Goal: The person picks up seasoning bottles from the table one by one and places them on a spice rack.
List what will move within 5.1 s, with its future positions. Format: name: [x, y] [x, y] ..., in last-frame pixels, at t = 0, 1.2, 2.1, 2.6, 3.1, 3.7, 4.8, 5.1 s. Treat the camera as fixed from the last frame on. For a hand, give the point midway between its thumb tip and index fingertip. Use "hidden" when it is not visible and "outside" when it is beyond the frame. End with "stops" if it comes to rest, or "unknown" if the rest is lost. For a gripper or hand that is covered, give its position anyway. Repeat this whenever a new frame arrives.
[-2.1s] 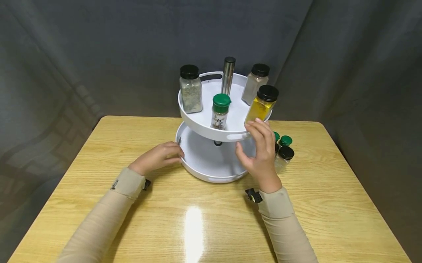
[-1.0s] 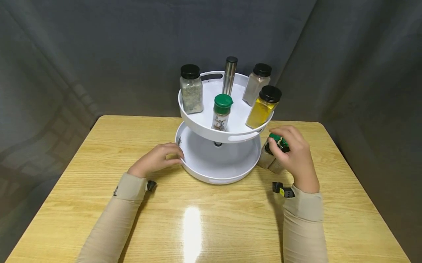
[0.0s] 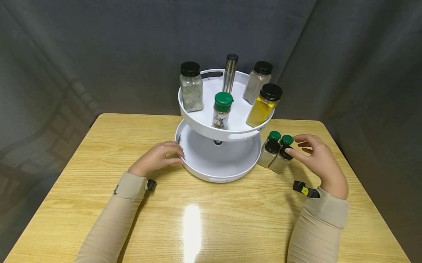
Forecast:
right hand: [294, 145] [289, 159] [286, 158] [286, 158] [286, 156] [287, 159] [294, 159] [292, 157]

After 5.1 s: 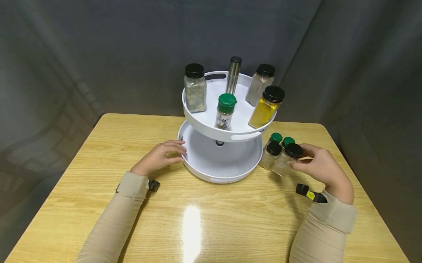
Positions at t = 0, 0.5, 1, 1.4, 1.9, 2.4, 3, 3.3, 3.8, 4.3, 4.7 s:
small square glass jar with black lid: [287, 160] [274, 156] [263, 154] [259, 151] [248, 153] [236, 156] [222, 160] [218, 162] stops
right hand: [294, 158] [281, 154] [270, 153] [265, 152] [254, 151] [241, 153] [228, 157] [223, 160] stops

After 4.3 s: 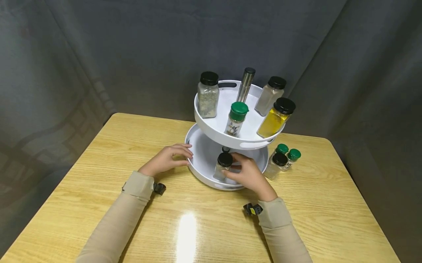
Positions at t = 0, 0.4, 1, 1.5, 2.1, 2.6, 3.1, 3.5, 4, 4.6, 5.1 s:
right hand: [227, 165] [228, 165] [239, 162] [261, 155] [277, 151] [283, 154] [283, 157] [282, 159] [281, 162] stops

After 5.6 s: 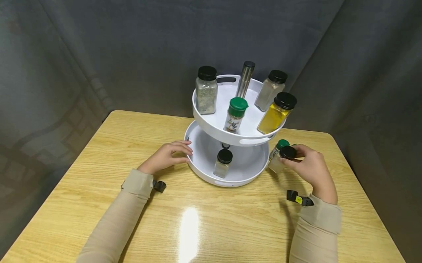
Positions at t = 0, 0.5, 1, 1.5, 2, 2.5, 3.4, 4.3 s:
small square glass jar with black lid: [282, 160] [281, 157] [280, 154] [271, 154] [258, 158] [251, 161] [250, 164] [252, 165]
right hand: [289, 155] [289, 152] [290, 149] [280, 149] [265, 152] [257, 158] [256, 163] [256, 164]

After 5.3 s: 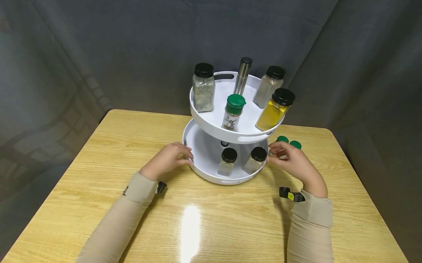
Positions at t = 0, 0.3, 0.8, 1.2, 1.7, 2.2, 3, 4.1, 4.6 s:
left hand: [195, 164] [198, 168] [208, 176] [211, 179] [200, 158] [198, 166] [205, 177] [194, 157] [196, 162]
right hand: [273, 154] [272, 157] [270, 160] [265, 161] [264, 159] [266, 158] [269, 154] [289, 142] [311, 139]

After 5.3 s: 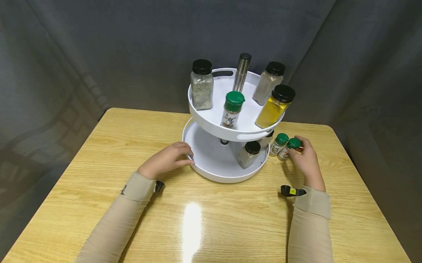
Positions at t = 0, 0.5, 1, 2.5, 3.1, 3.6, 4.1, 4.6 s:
green-capped seasoning shaker: [289, 149] [289, 149] [289, 149] [289, 150] [285, 153] [280, 155] [269, 157] [256, 159]
right hand: [299, 142] [299, 145] [298, 145] [298, 146] [292, 147] [287, 150] [276, 153] [263, 155]

